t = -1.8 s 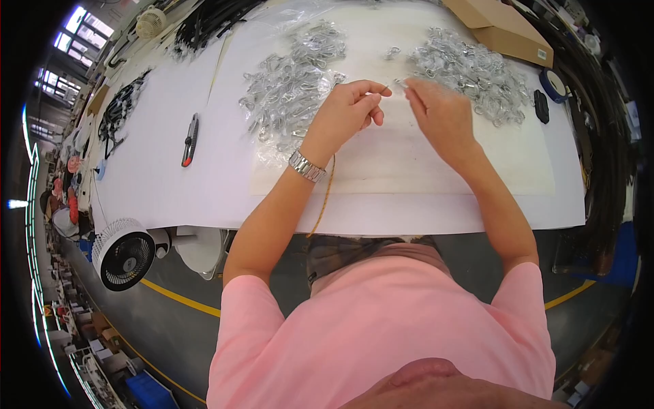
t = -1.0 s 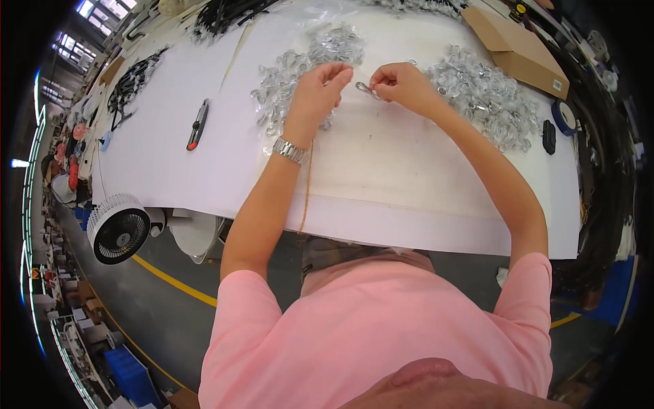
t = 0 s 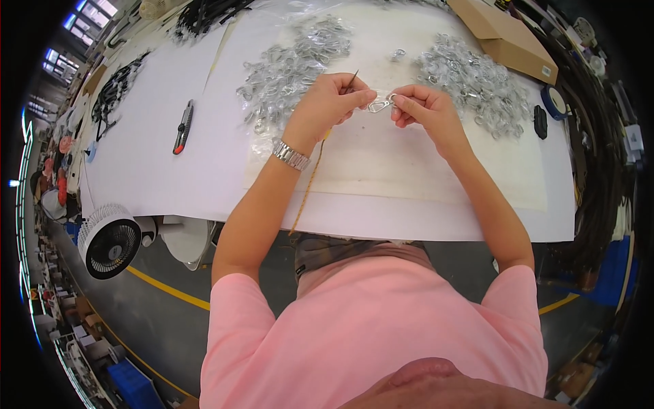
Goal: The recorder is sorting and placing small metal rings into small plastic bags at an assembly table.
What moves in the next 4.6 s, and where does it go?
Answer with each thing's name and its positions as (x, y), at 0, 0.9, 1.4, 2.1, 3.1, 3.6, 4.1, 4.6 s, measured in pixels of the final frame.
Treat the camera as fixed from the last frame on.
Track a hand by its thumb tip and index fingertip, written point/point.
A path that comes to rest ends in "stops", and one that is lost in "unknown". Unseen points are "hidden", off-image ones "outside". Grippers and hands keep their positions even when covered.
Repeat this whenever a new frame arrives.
yellow-handled needle tool with cord: (329, 130) (355, 143) (343, 132) (345, 129) (339, 134) (338, 126) (348, 128) (342, 137)
metal snap hook: (381, 104) (391, 95) (381, 91) (384, 89) (386, 118) (391, 95) (388, 106) (417, 83)
small clear plastic bag: (379, 103) (389, 84) (401, 92) (397, 86) (382, 109) (384, 85) (386, 104) (417, 83)
left hand: (375, 90)/(368, 98) (392, 101)/(396, 108) (389, 95)/(387, 105) (382, 89)/(383, 83) (386, 97)/(386, 101) (352, 67)/(364, 70) (385, 104)/(400, 100) (381, 95)/(390, 103)
right hand: (398, 96)/(392, 99) (405, 82)/(393, 85) (419, 82)/(399, 86) (417, 85)/(398, 89) (392, 103)/(380, 120) (397, 101)/(391, 109) (400, 110)/(397, 101) (427, 92)/(427, 82)

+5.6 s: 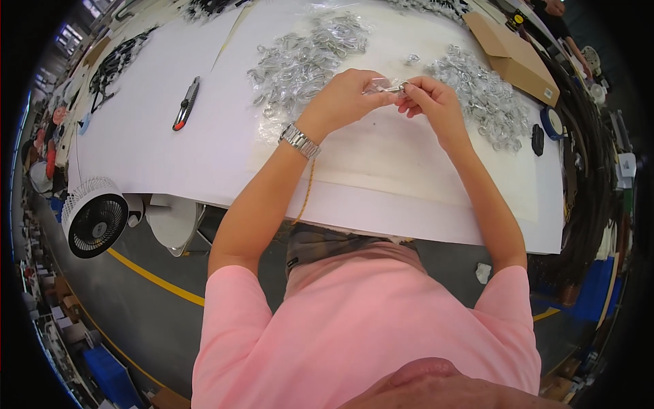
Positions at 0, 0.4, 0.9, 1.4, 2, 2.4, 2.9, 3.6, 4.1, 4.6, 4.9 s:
yellow-handled needle tool with cord: (327, 128) (344, 129) (349, 135) (357, 139) (360, 141) (358, 140) (358, 130) (368, 139) (339, 115) (342, 125) (341, 127)
metal snap hook: (395, 89) (402, 86) (402, 104) (409, 93) (407, 96) (409, 103) (397, 91) (402, 95) (399, 111) (406, 112) (432, 96)
small clear plastic bag: (383, 86) (398, 83) (400, 105) (413, 91) (408, 92) (410, 91) (416, 89) (405, 88) (386, 94) (405, 106) (433, 93)
left hand: (391, 88)/(382, 85) (387, 81)/(388, 108) (399, 96)/(396, 108) (405, 101)/(405, 109) (408, 102)/(409, 113) (406, 101)/(406, 111) (396, 85)/(400, 88) (409, 96)/(407, 84) (376, 90)/(386, 89) (392, 110)/(409, 103) (393, 93)/(399, 97)
right hand: (409, 84)/(402, 91) (421, 86)/(414, 96) (416, 94)/(418, 108) (414, 89)/(406, 98) (422, 87)/(398, 92) (429, 89)/(405, 87) (435, 88)/(415, 89) (421, 95)/(397, 94) (410, 107)/(395, 123) (413, 110)/(404, 124) (443, 91)/(423, 93)

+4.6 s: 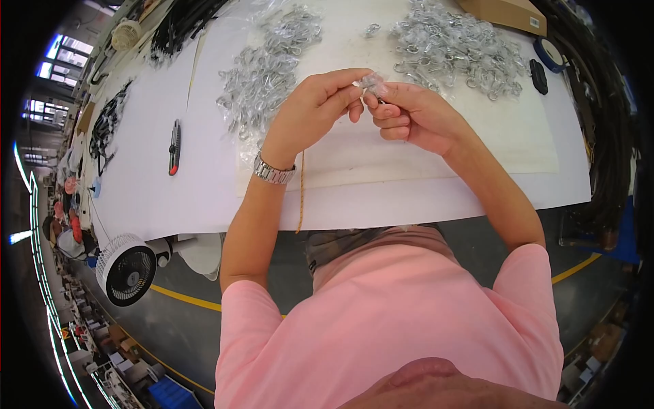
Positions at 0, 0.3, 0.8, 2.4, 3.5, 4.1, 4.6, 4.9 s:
yellow-handled needle tool with cord: (313, 125) (313, 126) (267, 115) (306, 127) (336, 133) (325, 134) (325, 132) (329, 136)
metal snap hook: (374, 90) (394, 64) hidden hidden hidden hidden hidden hidden
small clear plastic bag: (371, 84) (394, 61) hidden hidden hidden hidden hidden hidden
metal snap hook: hidden hidden (290, 120) (345, 78) (367, 81) (351, 79) (357, 74) (371, 79)
small clear plastic bag: hidden hidden (290, 120) (341, 80) (369, 74) (375, 76) (376, 76) (369, 75)
left hand: (358, 93)/(377, 78) (353, 75)/(365, 75) (242, 55)/(259, 48) (332, 74)/(335, 82) (367, 82)/(370, 86) (354, 78)/(358, 79) (344, 71)/(350, 70) (361, 81)/(357, 69)
right hand: (379, 86)/(375, 104) (405, 54)/(383, 64) (299, 116)/(298, 103) (361, 71)/(355, 74) (378, 59)/(367, 64) (391, 61)/(378, 66) (390, 60)/(379, 68) (387, 66)/(372, 66)

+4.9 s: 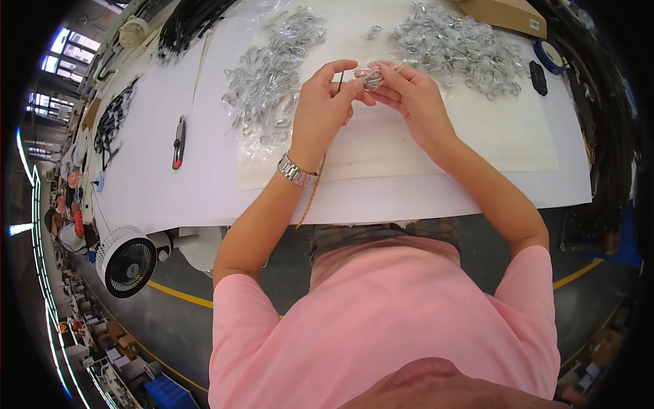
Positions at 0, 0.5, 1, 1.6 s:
yellow-handled needle tool with cord: (330, 133) (322, 131) (326, 126) (314, 122)
metal snap hook: (372, 79) (369, 84) (369, 95) (359, 82)
small clear plastic bag: (370, 75) (362, 72) (352, 73) (346, 72)
left hand: (362, 80)/(359, 69) (348, 69)/(357, 73) (361, 80)/(361, 82) (324, 68)/(335, 59)
right hand: (387, 66)/(373, 66) (376, 65)/(362, 59) (363, 81)/(361, 95) (368, 81)/(360, 96)

